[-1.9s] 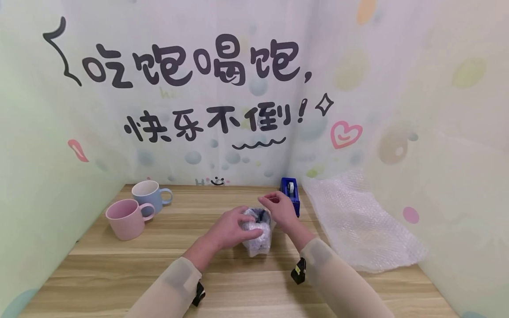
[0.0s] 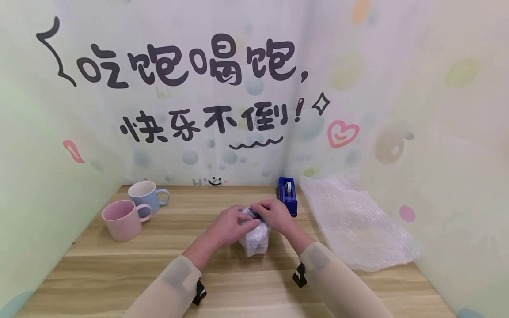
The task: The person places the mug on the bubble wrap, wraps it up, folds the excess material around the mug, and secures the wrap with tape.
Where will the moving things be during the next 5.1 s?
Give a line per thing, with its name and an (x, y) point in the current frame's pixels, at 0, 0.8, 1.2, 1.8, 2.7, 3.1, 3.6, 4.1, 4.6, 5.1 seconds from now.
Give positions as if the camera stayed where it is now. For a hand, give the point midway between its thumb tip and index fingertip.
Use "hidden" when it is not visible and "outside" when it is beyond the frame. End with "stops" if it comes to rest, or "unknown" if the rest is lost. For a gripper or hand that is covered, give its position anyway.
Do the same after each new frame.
dark mug wrapped in bubble wrap: (254, 233) (251, 228) (249, 227) (254, 209) (258, 186) stops
left hand: (257, 222) (243, 206) (236, 217) (239, 206) (248, 191) (247, 193) (216, 219) (199, 231) stops
right hand: (252, 206) (253, 239) (267, 230) (269, 210) (268, 190) (272, 190) (313, 210) unknown

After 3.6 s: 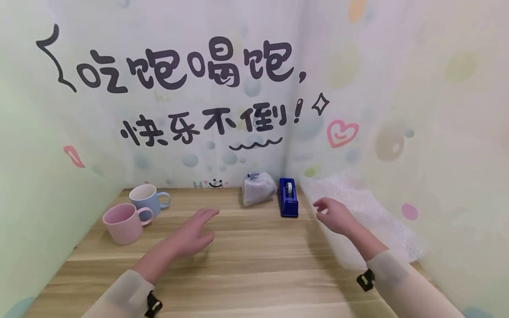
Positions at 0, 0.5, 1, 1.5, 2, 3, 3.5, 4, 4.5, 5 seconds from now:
bubble wrap sheet: (363, 220) (363, 221) (362, 222) (359, 218) (324, 196) (245, 251) (245, 259) stops
left hand: (216, 220) (200, 233) (200, 235) (202, 235) (199, 229) (207, 254) (203, 260) (203, 260) (202, 259) (154, 200)

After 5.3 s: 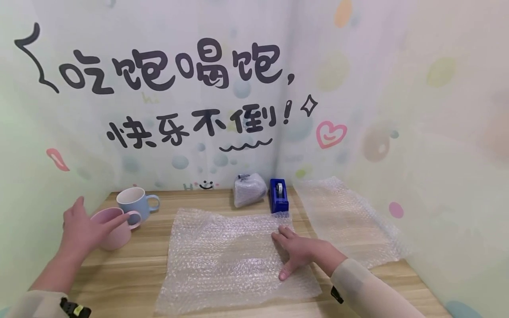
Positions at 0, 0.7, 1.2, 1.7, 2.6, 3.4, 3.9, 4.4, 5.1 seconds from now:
pink mug: (112, 228) (111, 228) (117, 230) (181, 203) (243, 230) stops
left hand: (103, 204) (111, 222) (116, 221) (184, 199) (243, 226) stops

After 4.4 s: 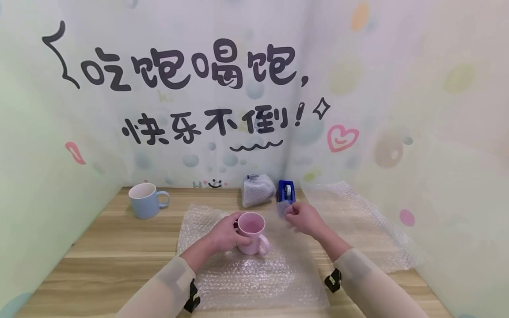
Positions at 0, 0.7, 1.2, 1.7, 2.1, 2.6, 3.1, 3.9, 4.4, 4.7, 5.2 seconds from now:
bubble wrap sheet: (245, 261) (244, 261) (243, 262) (240, 262) (240, 262) (252, 264) (257, 265) (258, 263) (261, 261) (259, 261) (261, 254)
right hand: (286, 218) (259, 225) (259, 224) (259, 225) (259, 224) (260, 224) (259, 224) (256, 225) (254, 224) (251, 227) (252, 302)

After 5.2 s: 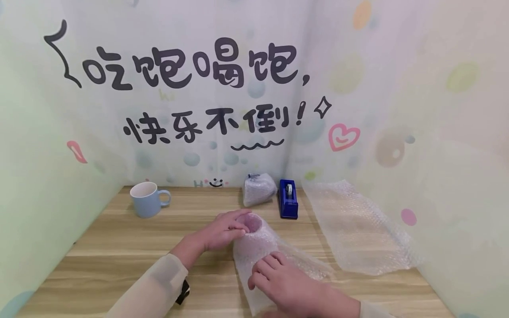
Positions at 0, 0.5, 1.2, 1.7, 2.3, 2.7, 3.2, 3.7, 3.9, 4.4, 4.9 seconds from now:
bubble wrap sheet: (262, 253) (250, 245) (254, 240) (254, 240) (254, 243) (254, 244) (255, 245) (261, 244) (261, 246) (251, 246) (251, 245)
left hand: (245, 233) (246, 232) (246, 221) (242, 218) (242, 233) (242, 233) (247, 238) (247, 235) (244, 228) (244, 219) (248, 224)
right hand: (253, 300) (247, 248) (244, 219) (254, 218) (251, 235) (251, 235) (249, 235) (258, 228) stops

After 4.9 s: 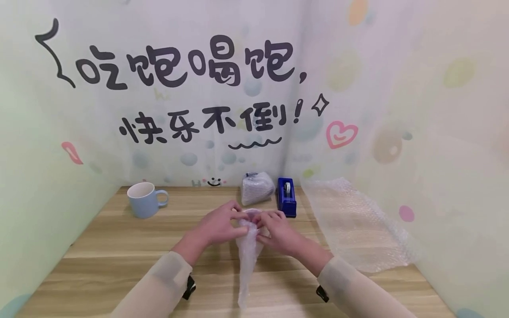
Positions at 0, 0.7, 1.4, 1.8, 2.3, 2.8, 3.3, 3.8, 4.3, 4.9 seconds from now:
bubble wrap sheet: (250, 245) (251, 239) (254, 235) stops
right hand: (254, 231) (253, 246) (259, 228) (255, 224) (251, 226) (252, 227) (255, 227) (257, 227) (258, 227) (263, 211)

